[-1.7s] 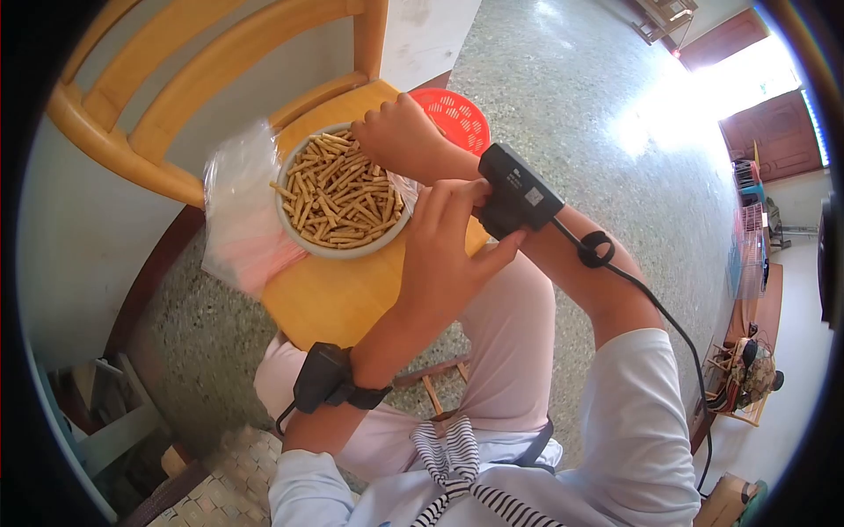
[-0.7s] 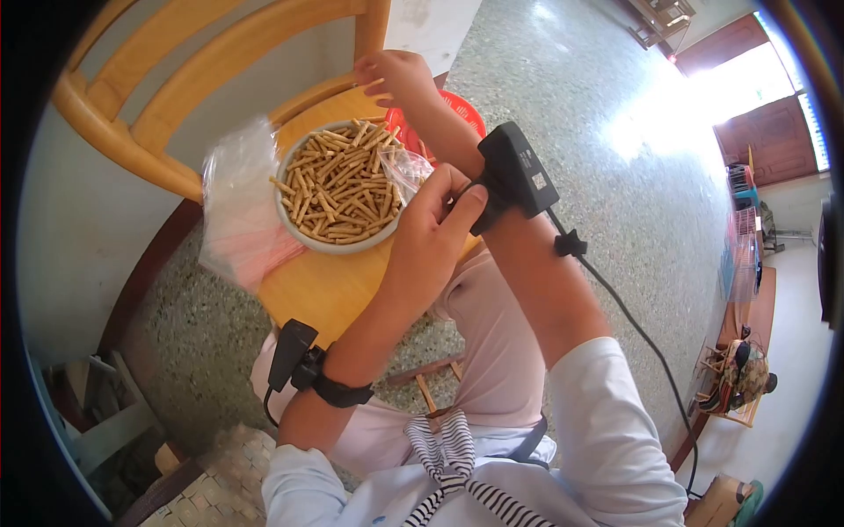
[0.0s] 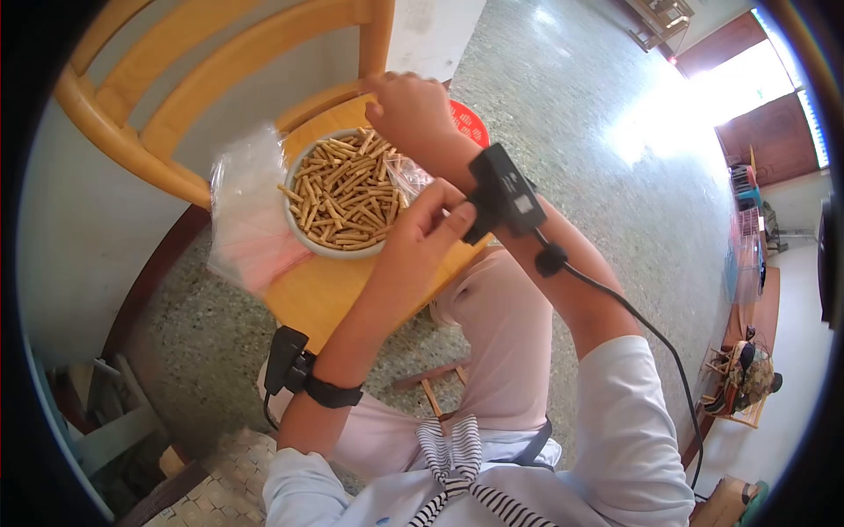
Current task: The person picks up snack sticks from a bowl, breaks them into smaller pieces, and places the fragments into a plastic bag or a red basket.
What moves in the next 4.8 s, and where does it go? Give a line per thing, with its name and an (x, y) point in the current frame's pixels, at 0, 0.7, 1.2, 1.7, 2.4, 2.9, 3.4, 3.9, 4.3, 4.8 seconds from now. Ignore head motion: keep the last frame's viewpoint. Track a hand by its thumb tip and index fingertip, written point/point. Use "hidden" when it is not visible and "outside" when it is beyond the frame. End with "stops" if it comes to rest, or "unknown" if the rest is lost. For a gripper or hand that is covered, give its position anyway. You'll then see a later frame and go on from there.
clear zip bag with snack pieces: (410, 177) (410, 177) (410, 177) (410, 177) (410, 177) (410, 177) (410, 177) (446, 211) (448, 199) (444, 207)
tan snack stick: hidden hidden hidden hidden (325, 156) (342, 151) (408, 169) hidden hidden hidden
left hand: (471, 206)/(466, 217) (470, 211)/(459, 202) (334, 224)/(341, 209) (322, 213)/(324, 199) (323, 167)/(307, 133) (339, 159)/(325, 142) (402, 190)/(399, 179) (432, 203)/(428, 185) (429, 218)/(425, 207) (416, 209)/(413, 192)
right hand: (361, 109)/(366, 96) (373, 102)/(378, 100) (371, 181)/(363, 185) (353, 206)/(348, 191) (342, 153)/(342, 141) (365, 151)/(360, 143) (412, 172)/(411, 164) (420, 161)/(417, 160) (437, 146)/(433, 141) (352, 184)/(357, 180)

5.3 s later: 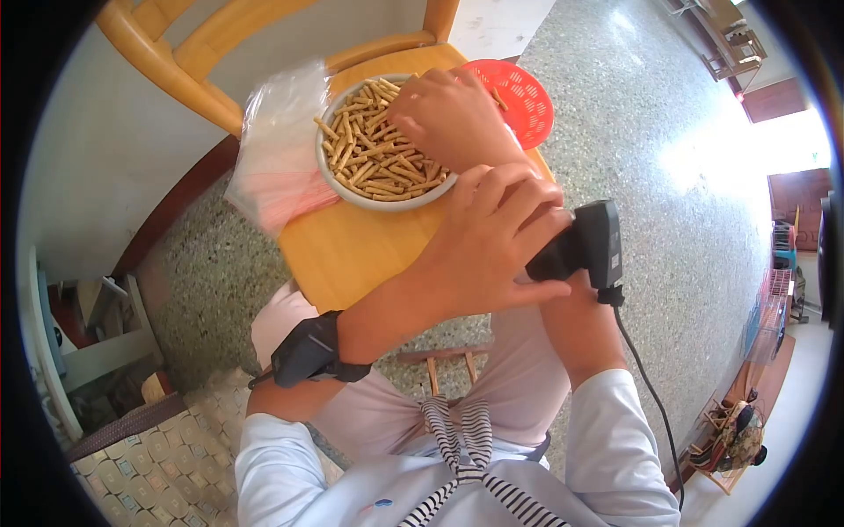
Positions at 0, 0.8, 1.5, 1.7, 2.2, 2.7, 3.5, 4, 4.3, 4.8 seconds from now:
tan snack stick: hidden hidden hidden hidden hidden hidden (386, 121) (401, 94) (414, 96) (504, 163)
left hand: (561, 293)/(563, 228) (535, 265)/(553, 214) (529, 244)/(526, 200) (534, 242)/(529, 201) (451, 219)/(433, 201) (378, 162)/(381, 149) (395, 130)/(389, 123) (404, 112)/(403, 100) (412, 103)/(409, 93) (496, 171)/(492, 153)
right hand: (403, 120)/(407, 118) (491, 31)/(473, 32) (468, 59)/(462, 54) (458, 71)/(447, 66) (423, 146)/(421, 137) (417, 158)/(409, 145) (402, 123)/(409, 118) (425, 103)/(422, 89) (424, 106)/(424, 91) (491, 152)/(495, 140)

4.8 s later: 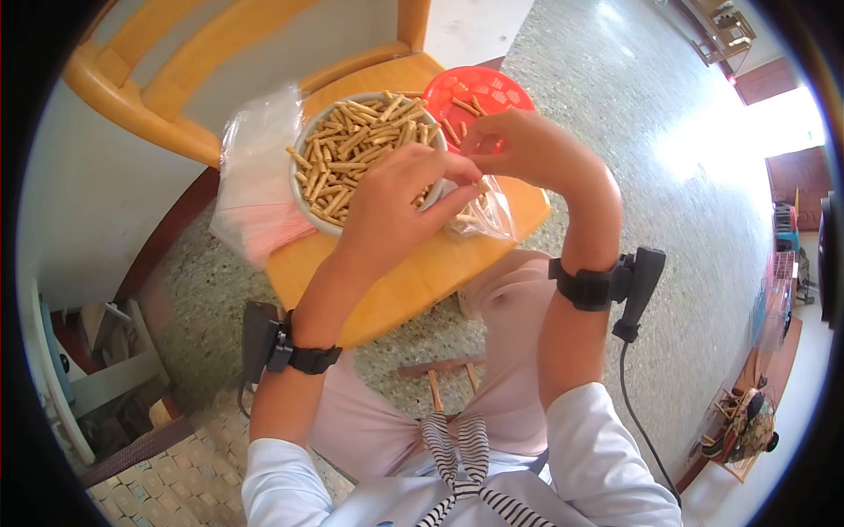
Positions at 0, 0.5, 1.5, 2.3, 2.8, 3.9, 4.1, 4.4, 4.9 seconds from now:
clear zip bag with snack pieces: (483, 211) (482, 198) (451, 219) (451, 219) (451, 219) (472, 203) (469, 207) (456, 208) (456, 208)
tan snack stick: hidden hidden (391, 150) (343, 107) (349, 105) hidden hidden hidden hidden
left hand: (473, 193)/(467, 174) (464, 196)/(473, 181) (371, 161)/(369, 146) (356, 117)/(345, 96) (365, 122)/(353, 107) (467, 196)/(466, 162) (470, 190)/(464, 171) (372, 153)/(371, 138) (356, 189)/(376, 170)
right hand: (470, 169)/(475, 154) (471, 148)/(466, 142) (393, 160)/(397, 149) (350, 128)/(351, 117) (365, 113)/(368, 97) (451, 146)/(436, 141) (429, 145)/(427, 136) (397, 146)/(400, 134) (388, 178)/(384, 160)

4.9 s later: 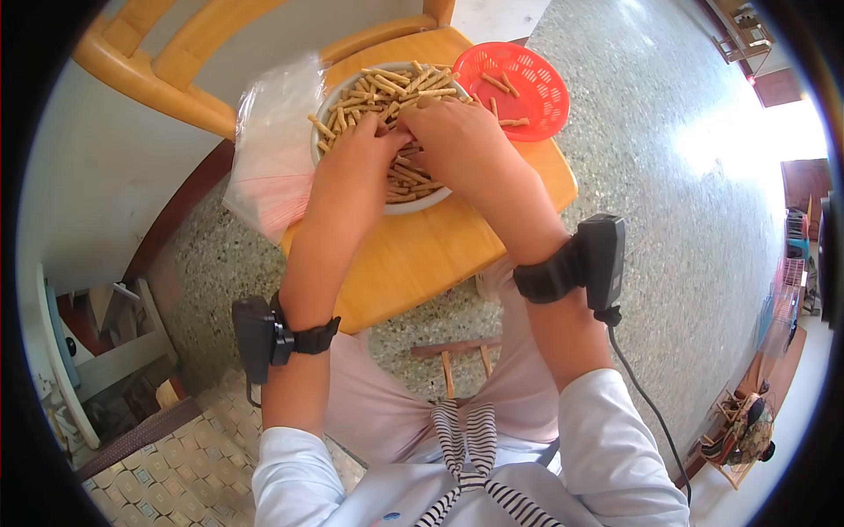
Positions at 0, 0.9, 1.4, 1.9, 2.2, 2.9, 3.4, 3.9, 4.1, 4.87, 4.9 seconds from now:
clear zip bag with snack pieces: (497, 185) (497, 185) (497, 185) (497, 185) (497, 185) (515, 166) (503, 175) stops
tan snack stick: hidden (405, 86) (391, 97) (422, 92) hidden hidden hidden hidden hidden hidden hidden
tan snack stick: hidden hidden hidden hidden hidden hidden (432, 138) (433, 94) (453, 111) (461, 100) (467, 105)
left hand: (382, 162)/(404, 144) (395, 94)/(383, 86) (404, 97)/(400, 80) (409, 98)/(412, 77) (465, 122)/(470, 93) (460, 125)/(467, 92) (414, 145)/(414, 133) (423, 101)/(422, 84) (457, 121)/(456, 100) (440, 110)/(442, 97) (446, 113)/(449, 100)
right hand: (416, 152)/(412, 134) (420, 96)/(415, 82) (396, 99)/(388, 88) (421, 102)/(416, 85) (486, 129)/(491, 84) (503, 100)/(500, 102) (444, 117)/(440, 99) (440, 111)/(443, 110) (442, 133)/(444, 118) (485, 94)/(505, 92) (491, 100)/(513, 98)

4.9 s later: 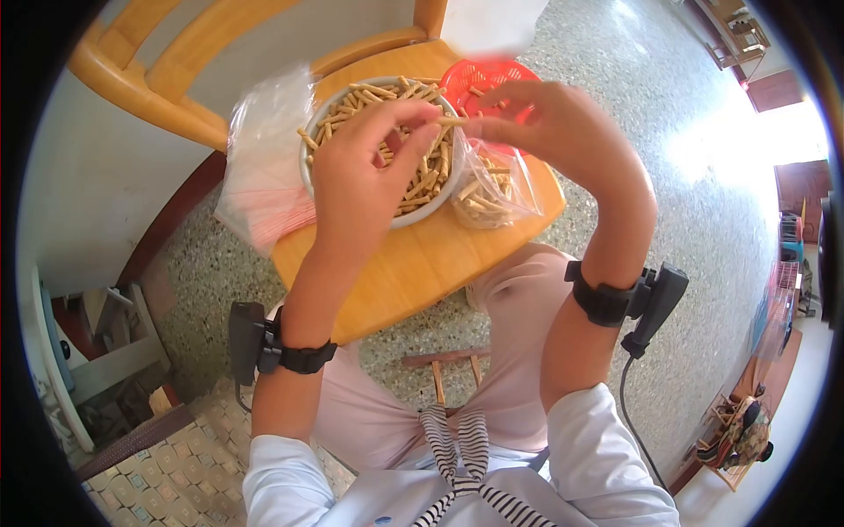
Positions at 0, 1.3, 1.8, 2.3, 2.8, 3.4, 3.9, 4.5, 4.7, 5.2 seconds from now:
clear zip bag with snack pieces: (493, 184) (493, 184) (493, 184) (493, 184) (493, 184) (493, 184) (493, 182) (503, 168) (499, 172) (486, 187)
tan snack stick: hidden hidden (418, 110) (401, 102) (405, 90) (437, 99) hidden hidden hidden hidden
left hand: (429, 129)/(432, 116) (436, 187)/(424, 161) (402, 122)/(401, 103) (402, 114)/(402, 96) (398, 111)/(395, 87) (410, 114)/(405, 100) (474, 182)/(489, 153) (483, 202)/(499, 182) (462, 164)/(463, 120) (394, 172)/(391, 160)
right hand: (473, 116)/(497, 113) (448, 133)/(442, 123) (437, 134)/(435, 114) (405, 102)/(403, 84) (413, 102)/(414, 81) (471, 133)/(468, 103) (492, 127)/(483, 120) (496, 124)/(490, 118) (488, 108)/(482, 107) (436, 103)/(432, 90)

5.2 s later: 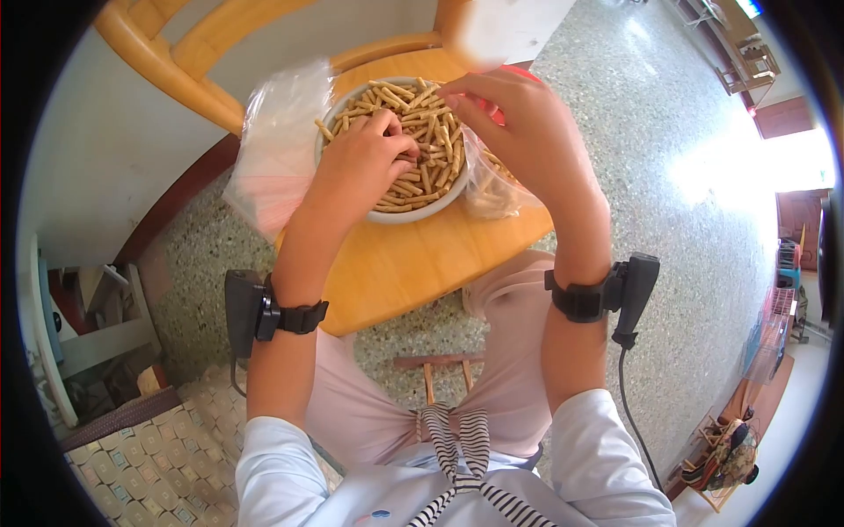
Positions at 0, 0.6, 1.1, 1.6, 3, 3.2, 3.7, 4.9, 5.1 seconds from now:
tan snack stick: hidden hidden hidden hidden hidden hidden (399, 102) (423, 96) (432, 104)
left hand: (405, 169)/(403, 157) (431, 120)/(423, 106) (423, 121)/(416, 101) (429, 124)/(422, 103) (410, 177)/(416, 163) (410, 183)/(415, 171) (427, 115)/(407, 106) (425, 116)/(421, 87) (424, 123)/(420, 99)
right hand: (454, 103)/(451, 91) (437, 124)/(433, 110) (444, 111)/(447, 91) (436, 125)/(427, 105) (511, 58)/(496, 62) (511, 67)/(496, 70) (433, 135)/(432, 106) (434, 111)/(432, 87) (451, 108)/(446, 87)

